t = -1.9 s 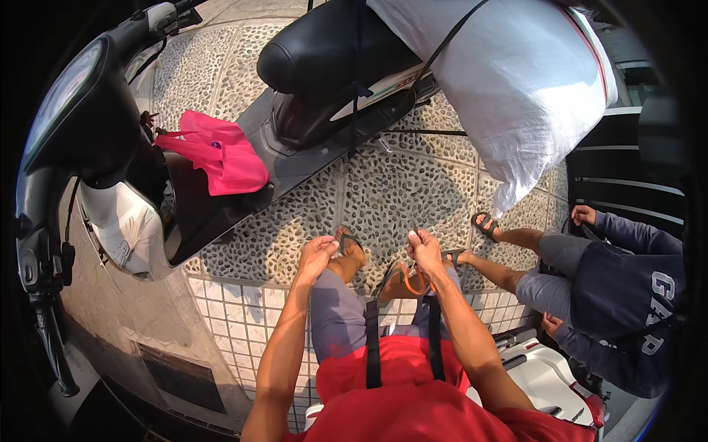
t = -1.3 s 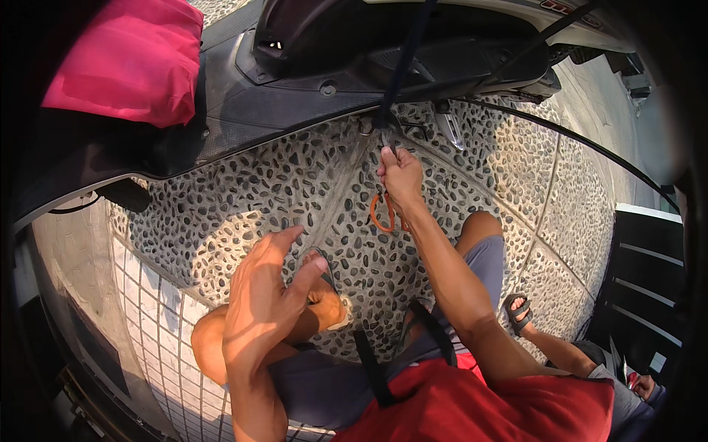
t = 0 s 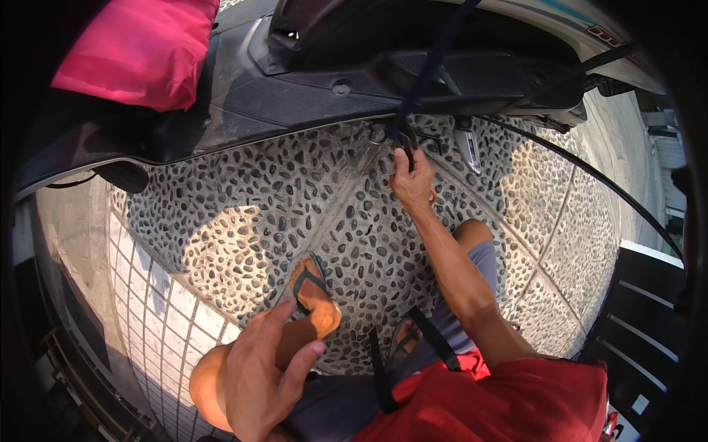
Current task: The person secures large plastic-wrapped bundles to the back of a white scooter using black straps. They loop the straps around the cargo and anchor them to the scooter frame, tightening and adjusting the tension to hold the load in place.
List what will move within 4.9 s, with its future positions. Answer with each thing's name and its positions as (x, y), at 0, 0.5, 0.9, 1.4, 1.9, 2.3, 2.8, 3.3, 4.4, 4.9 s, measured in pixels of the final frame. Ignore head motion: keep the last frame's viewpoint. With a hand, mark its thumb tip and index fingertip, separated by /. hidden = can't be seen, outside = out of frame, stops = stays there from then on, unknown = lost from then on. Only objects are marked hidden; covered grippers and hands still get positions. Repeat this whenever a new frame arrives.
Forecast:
orange-handled scissors: (415, 172) (414, 170) (393, 173) (390, 193) (448, 186) (447, 179) (473, 139) (460, 121) (464, 137) (465, 135)
dark blue strap: (433, 62) (436, 63) (433, 63) (419, 66) (424, 50) (435, 51) (457, 34) (476, 18) (474, 30) (474, 26)
left hand: (318, 348)/(289, 309) (326, 355)/(292, 313) (330, 354)/(295, 315) (327, 263)/(311, 240) (387, 153)/(378, 154) (395, 151)/(383, 148) (394, 155)/(394, 158) (397, 140)/(398, 142) (391, 144)/(393, 144) (390, 142)/(392, 146)
right hand: (397, 151)/(396, 156) (397, 149)/(399, 156) (389, 152)/(386, 163) (368, 188)/(376, 190) (434, 173)/(433, 184) (414, 163)/(428, 168) (405, 139)/(416, 130) (405, 137)/(412, 127) (407, 142)/(424, 135) (412, 147)/(419, 131)

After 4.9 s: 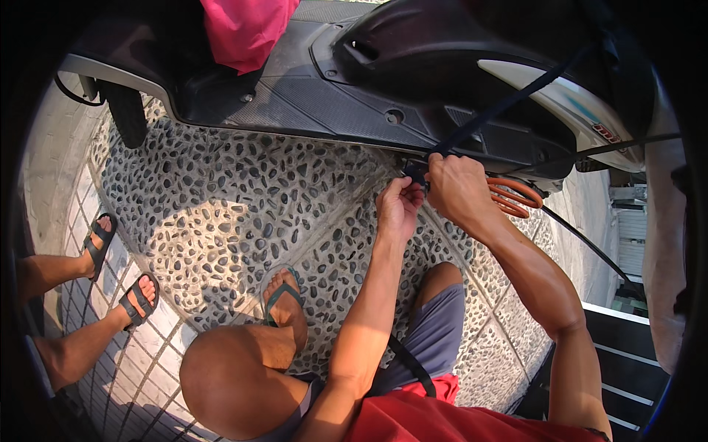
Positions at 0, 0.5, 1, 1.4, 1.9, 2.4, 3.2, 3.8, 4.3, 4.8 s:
orange-handled scissors: (478, 186) (478, 182) (471, 169) (472, 172) (462, 193) (480, 190) (476, 183) (480, 174) (477, 178) (471, 161)
left hand: (406, 177)/(407, 180) (408, 178)/(409, 181) (410, 177)/(412, 180) (405, 178)/(408, 177) (406, 175)/(398, 168) (400, 167)/(400, 165) (401, 173)/(401, 177) stops
right hand: (431, 186)/(442, 174) (432, 177)/(442, 171) (425, 181)/(431, 167) (426, 176)/(436, 169) (419, 176)/(428, 180) (434, 177)/(446, 177) (426, 183)/(430, 175) (434, 173)/(437, 168) (430, 176)/(438, 168) (427, 175)/(434, 164)

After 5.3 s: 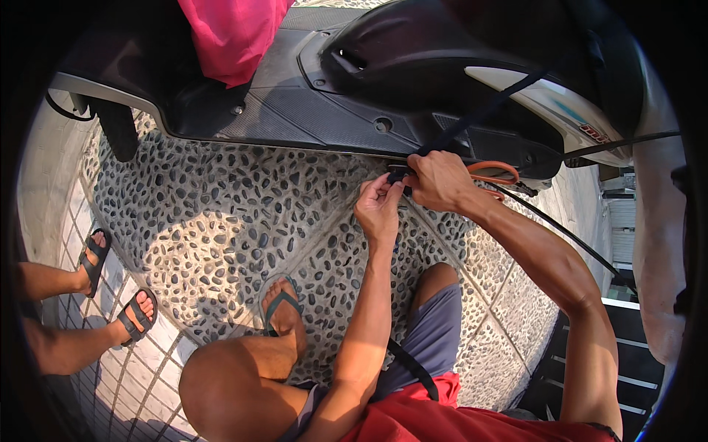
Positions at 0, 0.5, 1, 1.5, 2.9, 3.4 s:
orange-handled scissors: (462, 177) (459, 169) (419, 218) (415, 232) (469, 190) (459, 192)
dark blue strap: (490, 106) (495, 99) (490, 112) (482, 121) (497, 102) (503, 106)
right hand: (413, 184)/(422, 176) (409, 183)/(417, 174) (403, 187)/(406, 198) (410, 204)/(410, 217) (420, 184)/(425, 176) (411, 181)/(425, 176)

